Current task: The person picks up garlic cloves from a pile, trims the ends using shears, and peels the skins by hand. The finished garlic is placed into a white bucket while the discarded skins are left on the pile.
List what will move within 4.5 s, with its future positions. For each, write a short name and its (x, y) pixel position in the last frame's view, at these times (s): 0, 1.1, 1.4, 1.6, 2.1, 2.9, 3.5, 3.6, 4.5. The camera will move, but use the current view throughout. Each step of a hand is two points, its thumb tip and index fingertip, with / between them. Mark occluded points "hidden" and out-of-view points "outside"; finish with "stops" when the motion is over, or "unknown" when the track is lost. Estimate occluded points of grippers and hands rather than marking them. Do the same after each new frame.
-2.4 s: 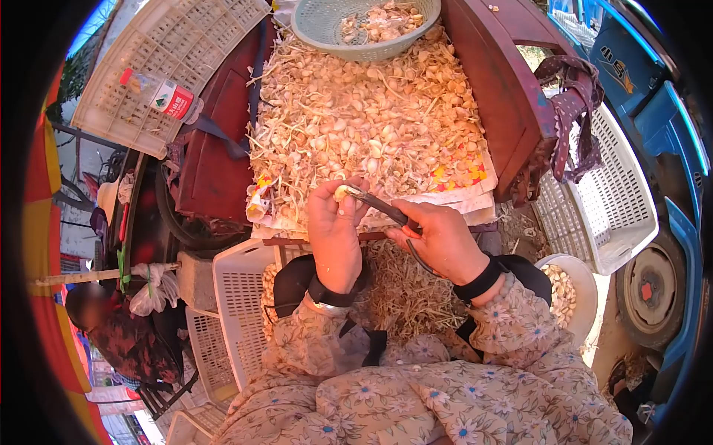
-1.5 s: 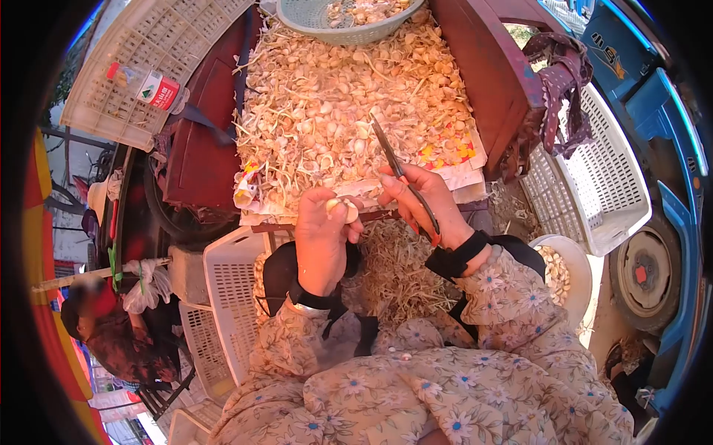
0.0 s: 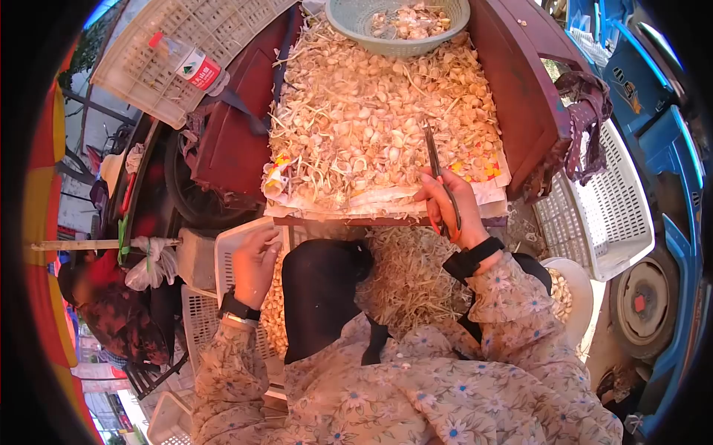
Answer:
metal shears with orange handles: (438, 178) (411, 203) (410, 209) (405, 212) (461, 167) (430, 190) (428, 195) (428, 194) (466, 170)
garlic clove: hidden hidden hidden hidden (393, 152) (381, 152) (383, 162) (383, 162) hidden
left hand: (281, 246)/(276, 232) (357, 173)/(353, 169) (362, 182)/(363, 175) (357, 185)/(359, 177) (400, 158)/(396, 150) (380, 158)/(382, 145) (380, 169)/(380, 153) (381, 169)/(380, 152) (312, 231)/(314, 216)
right hand: (426, 174)/(421, 175) (405, 217)/(412, 183) (399, 224)/(405, 192) (397, 232)/(397, 202) (448, 169)/(445, 165) (419, 210)/(425, 183) (419, 212)/(427, 178) (418, 213)/(427, 178) (456, 164)/(447, 163)

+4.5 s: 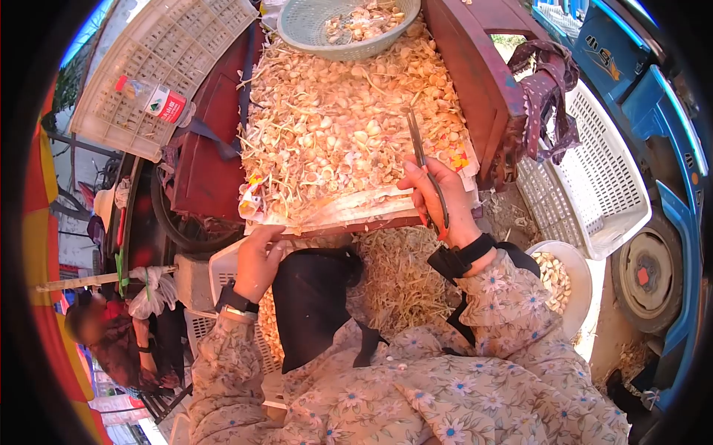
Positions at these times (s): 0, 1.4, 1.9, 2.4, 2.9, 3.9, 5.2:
metal shears with orange handles: (423, 167) (419, 168) (421, 170) (408, 179) (390, 204) (391, 210) (410, 172)
garlic clove: hidden hidden hidden hidden (337, 187) (336, 202) hidden
left hand: (284, 246)/(284, 231) (365, 185)/(351, 177) (346, 173)/(349, 157) (358, 171)/(348, 147) (339, 205)/(341, 142) (323, 198)/(344, 189) (372, 188)/(366, 169)
right hand: (410, 163)/(405, 162) (404, 169)/(402, 164) (405, 171)/(402, 164) (391, 195)/(395, 180) (387, 224)/(386, 190) (389, 233)/(382, 197) (395, 190)/(401, 172)

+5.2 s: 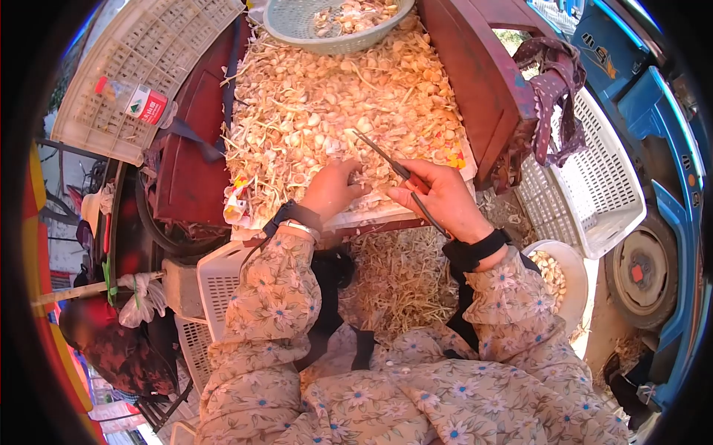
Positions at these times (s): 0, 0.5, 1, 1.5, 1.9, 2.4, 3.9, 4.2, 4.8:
metal shears with orange handles: (405, 175) (406, 169) (410, 163) (411, 163) (410, 162) (402, 167) (403, 177) (395, 181) (379, 193)
garlic clove: hidden hidden hidden hidden hidden hidden (336, 160) (350, 169) (322, 167)
left hand: (363, 189)/(357, 170) (343, 177)/(342, 174) (358, 187)/(347, 180) (360, 187)/(355, 178) (340, 170)/(340, 164) (356, 176)/(351, 160) (344, 166)/(336, 157) (359, 178)/(357, 164) (319, 171)/(328, 162)
right hand: (390, 195)/(396, 174) (392, 191)/(398, 172) (395, 178)/(397, 162) (394, 179)/(399, 166) (394, 182)/(400, 167) (387, 185)/(392, 169) (393, 199)/(397, 171) (390, 202)/(395, 170) (379, 212)/(374, 175)

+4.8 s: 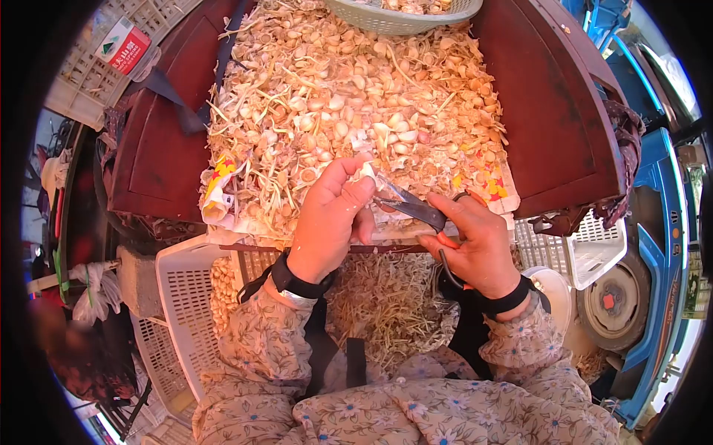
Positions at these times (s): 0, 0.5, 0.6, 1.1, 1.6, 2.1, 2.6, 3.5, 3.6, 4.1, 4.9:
metal shears with orange handles: (435, 219) (431, 221) (431, 221) (443, 214) (447, 231) (457, 237) (442, 224) (491, 170) (484, 171) (481, 178) (483, 184)
garlic clove: (367, 172) (376, 173) (381, 176) (388, 175) (391, 195) (398, 212) (219, 258) hidden hidden hidden hidden
left hand: (367, 180)/(372, 166) (369, 176)/(382, 157) (375, 178)/(387, 158) (382, 178)/(392, 170) (399, 213)/(394, 192) (388, 232)/(398, 206) (228, 271)/(222, 253) (338, 167)/(334, 145) (336, 175)/(332, 154) (327, 164)/(331, 159) (382, 183)/(378, 173)
right hand: (429, 241)/(434, 197) (417, 248)/(427, 202) (415, 248)/(427, 200) (419, 237)/(435, 195) (440, 257)/(443, 209) (464, 251)/(463, 216) (425, 247)/(430, 208) (480, 178)/(465, 160) (474, 178)/(460, 157) (470, 189)/(456, 163) (471, 191)/(455, 167)

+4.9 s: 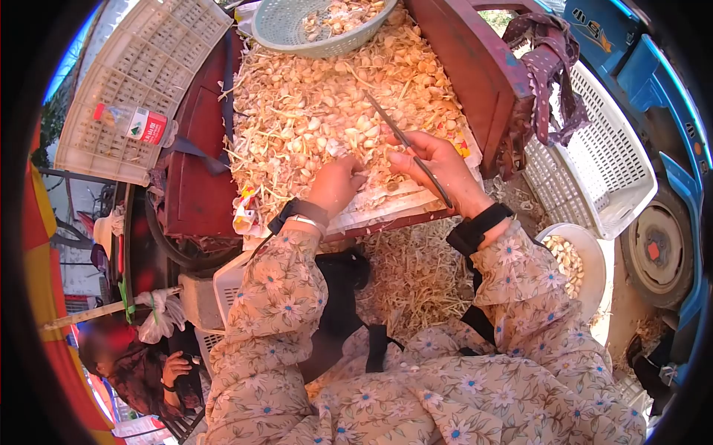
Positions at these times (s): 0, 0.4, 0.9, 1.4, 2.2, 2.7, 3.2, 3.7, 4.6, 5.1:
metal shears with orange handles: (409, 148) (410, 150) (407, 156) (382, 188) (375, 204) (363, 226) (406, 165) (404, 161) (407, 157) (407, 156)
garlic clove: hidden hidden (330, 171) (327, 182) (323, 197) (312, 220) hidden hidden hidden hidden
left hand: (359, 174)/(355, 168) (321, 177)/(322, 176) (333, 176)/(333, 170) (313, 188)/(318, 171) (324, 199)/(318, 186) (310, 219)/(306, 208) (243, 302)/(241, 295) (242, 293)/(237, 281) (315, 171)/(311, 154) (312, 152)/(313, 156)
right hand: (389, 156)/(387, 143) (389, 160)/(389, 145) (388, 170)/(388, 155) (385, 210)/(383, 177) (378, 225)/(380, 196) (362, 250)/(365, 226) (391, 169)/(389, 162) (399, 180)/(411, 164) (403, 177)/(412, 157) (404, 177)/(411, 157)

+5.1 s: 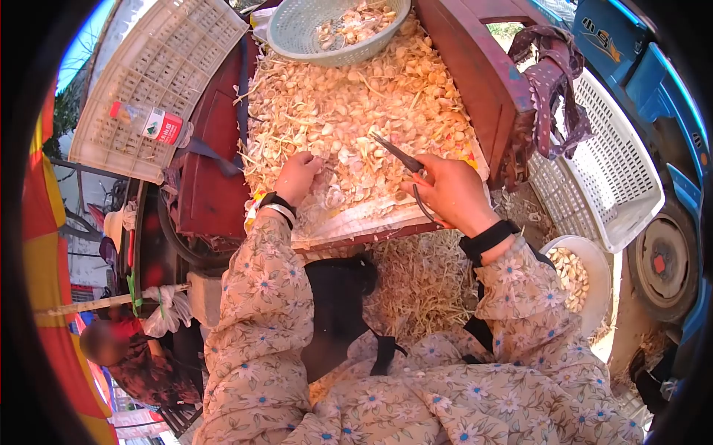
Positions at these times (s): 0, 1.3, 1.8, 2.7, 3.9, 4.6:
metal shears with orange handles: (414, 167) (389, 197) (416, 166) (353, 235) (426, 151) (448, 137)
garlic clove: hidden (348, 171) (360, 184) (333, 243) hidden hidden
left hand: (323, 159)/(324, 163) (341, 174)/(348, 163) (352, 181)/(361, 170) (334, 234)/(338, 230) (338, 178)/(333, 174) (344, 186)/(356, 169)
right hand: (411, 187)/(419, 167) (380, 220)/(388, 192) (395, 176)/(401, 154) (342, 262)/(331, 229) (406, 162)/(411, 145) (427, 146)/(433, 137)

